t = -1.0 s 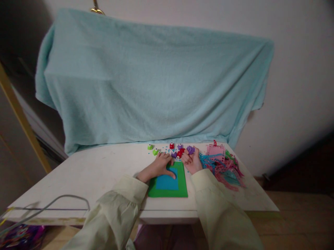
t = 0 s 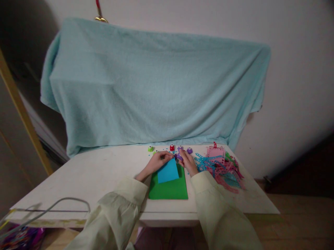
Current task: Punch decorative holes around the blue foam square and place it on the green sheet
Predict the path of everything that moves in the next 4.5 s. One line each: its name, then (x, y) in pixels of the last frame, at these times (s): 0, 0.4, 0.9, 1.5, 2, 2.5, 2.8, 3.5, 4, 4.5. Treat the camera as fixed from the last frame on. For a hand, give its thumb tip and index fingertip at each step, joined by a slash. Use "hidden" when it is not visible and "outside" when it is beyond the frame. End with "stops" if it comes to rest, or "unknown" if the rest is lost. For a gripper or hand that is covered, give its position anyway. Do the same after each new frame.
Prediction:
right hand: (180, 151)/(182, 158) (177, 153)/(179, 160) (174, 156)/(176, 160) (172, 160)/(175, 160) stops

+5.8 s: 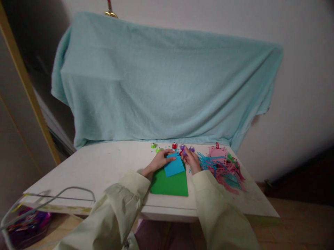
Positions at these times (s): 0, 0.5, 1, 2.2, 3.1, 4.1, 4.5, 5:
purple hole punch: (185, 153) (182, 156) (181, 157) (182, 155) (182, 155) (182, 155) (179, 157) (178, 156)
left hand: (175, 159)/(175, 153) (175, 156)/(173, 159) (175, 157)/(173, 160) (175, 156)/(173, 159) (176, 156)/(174, 160) (173, 152)/(173, 157) stops
right hand: (185, 148)/(182, 154) (181, 151)/(180, 157) (180, 151)/(179, 157) (181, 151)/(181, 156) (182, 150)/(182, 158) (179, 153)/(178, 157) (175, 159)/(177, 160) (176, 159)/(177, 158)

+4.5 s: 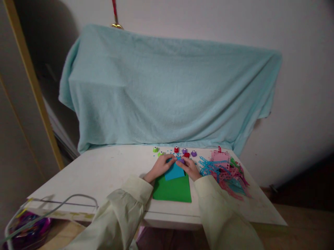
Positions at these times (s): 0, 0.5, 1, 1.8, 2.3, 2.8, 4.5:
purple hole punch: (182, 161) (181, 161) (181, 161) (181, 161) (181, 161) (199, 157) (189, 166)
right hand: (178, 163)/(180, 164) (178, 163)/(180, 163) (178, 164)/(179, 163) (178, 165)/(182, 165) (179, 162)/(180, 164) (194, 153)/(198, 154) (206, 152)/(204, 141)

